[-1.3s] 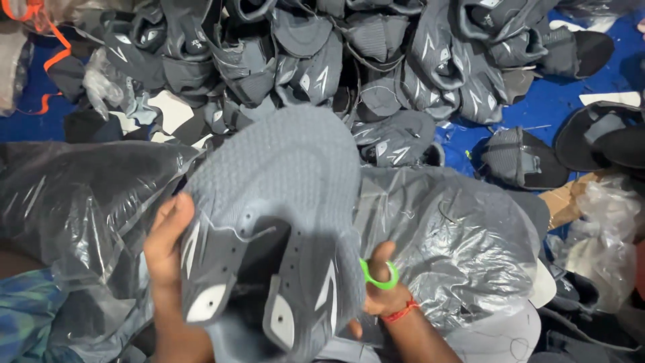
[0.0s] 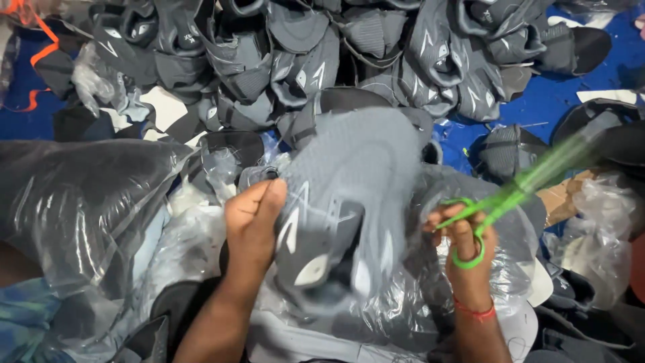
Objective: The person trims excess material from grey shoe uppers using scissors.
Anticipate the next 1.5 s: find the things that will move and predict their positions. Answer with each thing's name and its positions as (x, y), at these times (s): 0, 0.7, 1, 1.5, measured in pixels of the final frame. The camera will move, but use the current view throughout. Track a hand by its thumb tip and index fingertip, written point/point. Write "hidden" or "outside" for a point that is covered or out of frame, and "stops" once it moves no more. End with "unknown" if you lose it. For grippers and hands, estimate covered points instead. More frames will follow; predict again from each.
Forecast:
grey shoe upper with white markings: (343, 210) (368, 265) (352, 238) (371, 215)
green scissors: (514, 192) (462, 191) (438, 207) (467, 210)
left hand: (279, 186)/(284, 206) (397, 228)/(369, 227) (408, 172)/(396, 171) (345, 185)/(347, 186)
right hand: (473, 226)/(448, 216) (474, 244)/(420, 227) (399, 257)/(397, 225) (410, 244)/(404, 213)

